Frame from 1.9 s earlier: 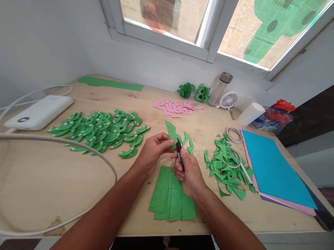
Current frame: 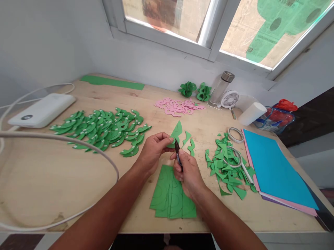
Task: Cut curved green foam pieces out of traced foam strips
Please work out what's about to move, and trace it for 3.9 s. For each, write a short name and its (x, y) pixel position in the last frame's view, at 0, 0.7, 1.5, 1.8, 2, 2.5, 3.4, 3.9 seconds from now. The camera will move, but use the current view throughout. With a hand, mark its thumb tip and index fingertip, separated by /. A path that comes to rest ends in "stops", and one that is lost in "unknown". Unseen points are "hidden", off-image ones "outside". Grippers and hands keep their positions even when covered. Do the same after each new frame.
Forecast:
black scissors: (178, 154) (178, 155) (178, 154) (178, 154) (178, 154) (179, 155) (180, 152) (187, 149)
small pointed green foam piece: (176, 134) (178, 135) (180, 137) (180, 137) (180, 137) (181, 139) (183, 138) (184, 138)
left hand: (176, 140)/(171, 144) (177, 140)/(171, 146) (177, 141)/(172, 145) (177, 141)/(171, 145) (177, 141)/(172, 145) (177, 142)/(172, 146) (179, 140)/(174, 141) (179, 143)/(175, 138)
right hand: (180, 148)/(173, 158) (181, 148)/(173, 158) (181, 148)/(172, 158) (181, 148)/(173, 158) (181, 148)/(173, 158) (181, 147)/(173, 158) (184, 146)/(174, 155) (188, 144)/(181, 151)

